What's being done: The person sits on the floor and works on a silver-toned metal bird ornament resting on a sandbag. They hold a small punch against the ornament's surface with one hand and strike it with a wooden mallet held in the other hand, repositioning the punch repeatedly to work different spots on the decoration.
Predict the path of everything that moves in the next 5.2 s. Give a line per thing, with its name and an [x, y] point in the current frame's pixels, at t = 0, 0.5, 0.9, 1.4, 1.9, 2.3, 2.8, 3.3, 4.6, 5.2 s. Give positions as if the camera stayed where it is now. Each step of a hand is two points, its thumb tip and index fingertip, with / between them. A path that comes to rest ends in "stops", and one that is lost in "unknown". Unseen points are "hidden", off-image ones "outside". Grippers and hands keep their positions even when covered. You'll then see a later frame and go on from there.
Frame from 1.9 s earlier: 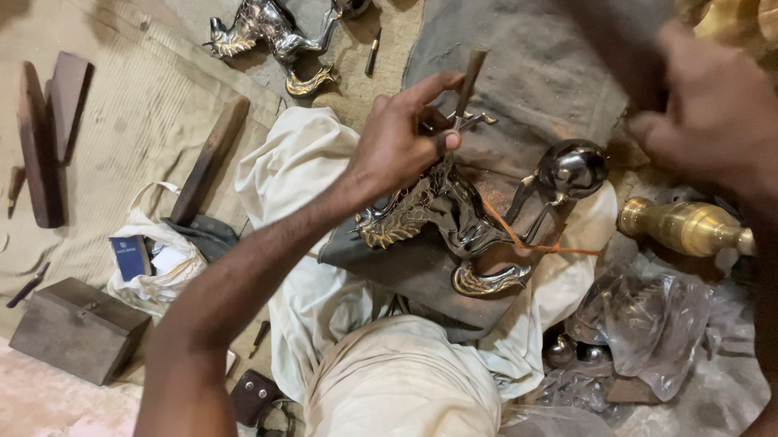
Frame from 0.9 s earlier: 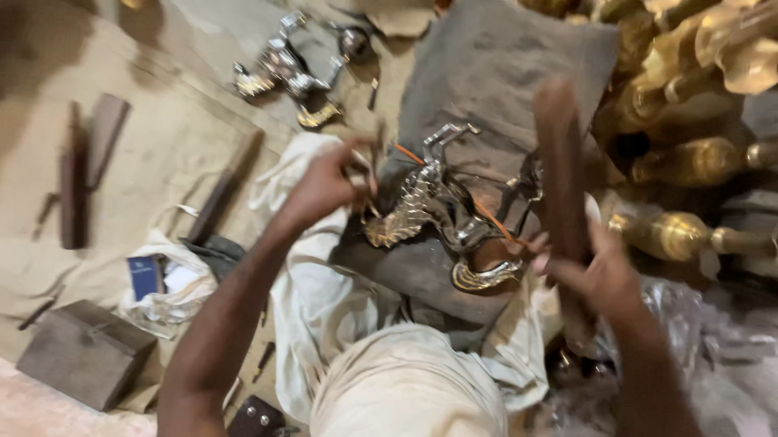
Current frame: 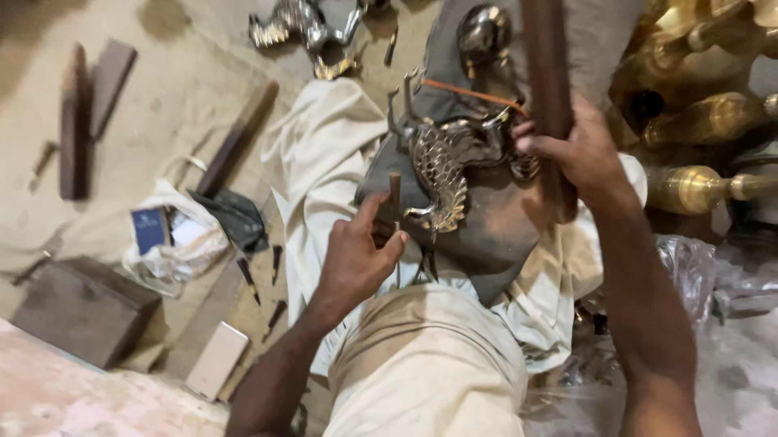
dark wooden mallet stick: [550, 91] [561, 113] [610, 99] [591, 88] [603, 94] [572, 138] [566, 167] [606, 178] [574, 138] [607, 92]
small metal punch: [395, 204] [411, 97] [462, 104] [440, 106] [444, 119] [423, 135] [400, 133] hidden [454, 59] [483, 74]
left hand: [403, 236]/[393, 199] [416, 132]/[415, 85] [437, 122]/[459, 86] [430, 129]/[441, 84] [411, 138]/[431, 108] [414, 140]/[427, 116] [407, 152]/[410, 122] [458, 435]/[506, 406] [450, 106]/[460, 41] [461, 116]/[484, 56]
right hand: [516, 141]/[529, 100] [561, 193]/[597, 145] [613, 155]/[626, 125] [635, 142]/[639, 113] [604, 131]/[609, 106] [576, 119]/[583, 95] [633, 202]/[655, 189] [611, 233]/[629, 227] [573, 187]/[603, 165] [585, 142]/[609, 105]

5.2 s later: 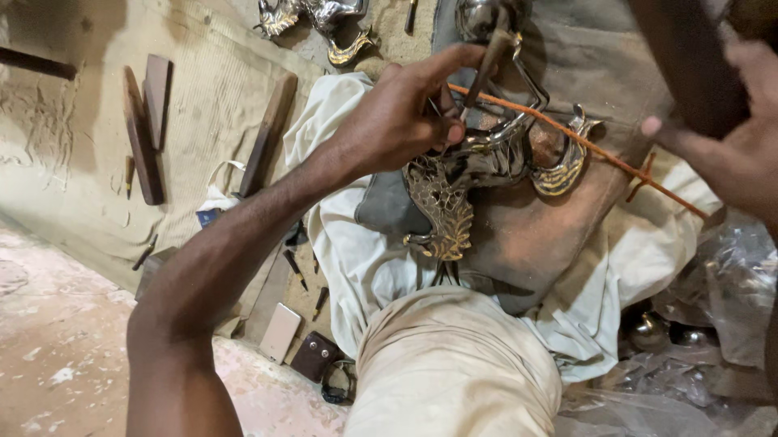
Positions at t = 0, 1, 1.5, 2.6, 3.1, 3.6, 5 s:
dark wooden mallet stick: [687, 61] [622, 23] [584, 1] [653, 10] [675, 88] [625, 233] [544, 172]
small metal punch: [483, 75] [418, 88] [444, 77] [465, 74] [498, 72] [551, 190] hidden
left hand: [458, 130]/[481, 52] [434, 123]/[403, 86] [445, 118]/[438, 60] [460, 120]/[463, 49] [478, 126]/[505, 61] [504, 193]/[568, 181] [457, 173]/[430, 152]

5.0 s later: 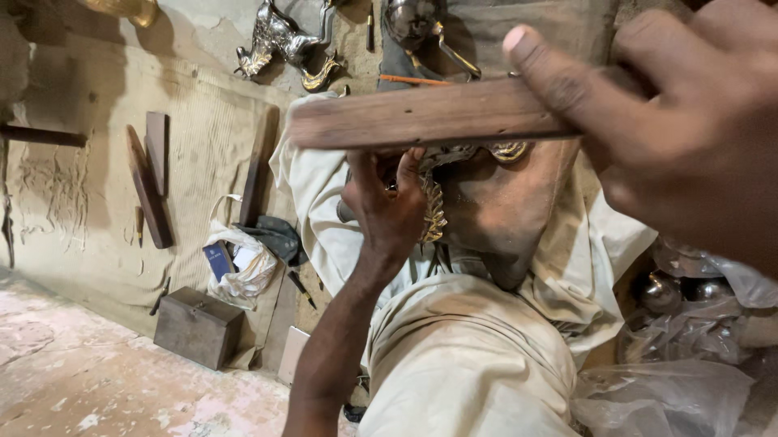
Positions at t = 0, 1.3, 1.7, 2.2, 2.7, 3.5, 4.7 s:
dark wooden mallet stick: [468, 113] [554, 166] [557, 143] [578, 158] [676, 222] [655, 177] [590, 165]
small metal punch: hidden hidden hidden [461, 157] [464, 100] [459, 95] [459, 103]
left hand: [415, 148]/[384, 131] [502, 367]/[547, 367] [605, 308]/[724, 322] [446, 194]/[497, 100] [449, 153]/[466, 87] [449, 153]/[458, 85] [447, 160]/[464, 88]
right hand: [579, 128]/[528, 38] [529, 222]/[562, 181] [533, 225]/[565, 188] [533, 244]/[569, 194] [552, 225]/[594, 214] [541, 228]/[581, 183] [522, 228]/[539, 196]

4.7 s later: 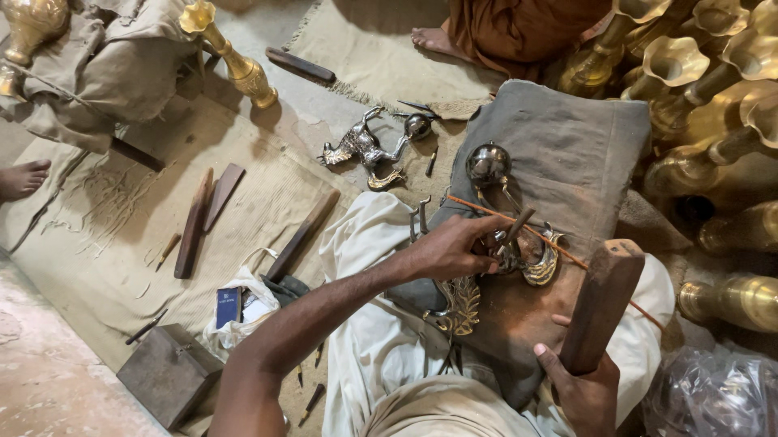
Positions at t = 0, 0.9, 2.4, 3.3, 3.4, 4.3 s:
dark wooden mallet stick: [601, 308] [592, 305] [577, 331] [662, 357] stops
right hand: [538, 348]/[555, 323] [537, 350]/[553, 322] [542, 319]/[549, 317] [555, 323]/[585, 318] [550, 323]/[576, 320] [551, 320]/[578, 320]

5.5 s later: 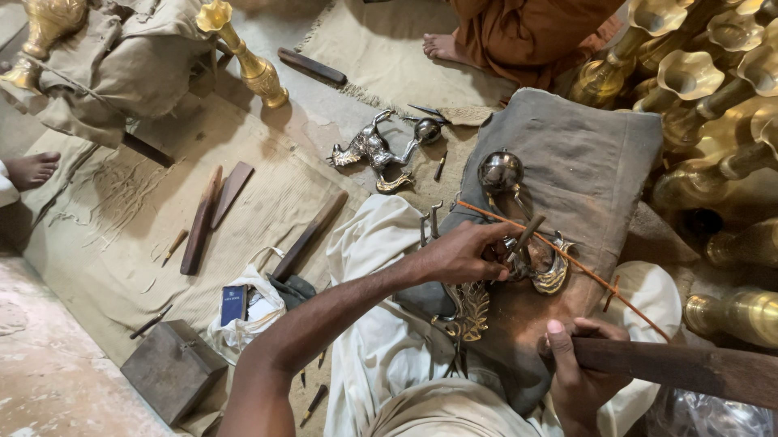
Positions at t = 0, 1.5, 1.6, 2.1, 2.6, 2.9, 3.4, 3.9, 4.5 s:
dark wooden mallet stick: [669, 367] [646, 339] [644, 339] [653, 349] [653, 351] [650, 347] [641, 336] [640, 332] [653, 343]
left hand: [507, 276]/[528, 231] [502, 283]/[522, 244] stops
right hand: [555, 327]/[582, 323] [556, 324]/[577, 320] [554, 325]/[574, 321] [559, 321]/[560, 319] [566, 329]/[567, 328] [557, 323]/[561, 325] [571, 301]/[521, 313] [564, 298]/[514, 315] [550, 318]/[542, 321]

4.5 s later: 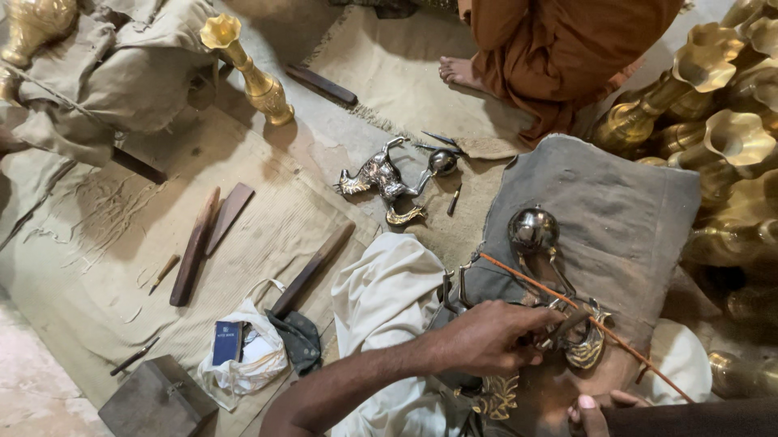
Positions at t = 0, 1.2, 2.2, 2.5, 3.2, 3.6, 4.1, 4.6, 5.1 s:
right hand: [576, 382]/[564, 382] [573, 358]/[539, 383] [578, 361]/[545, 370] [578, 374]/[605, 367] [588, 371]/[627, 365] [573, 363]/[584, 373] [574, 365]/[582, 376] [578, 364]/[592, 371] [580, 371]/[618, 365]

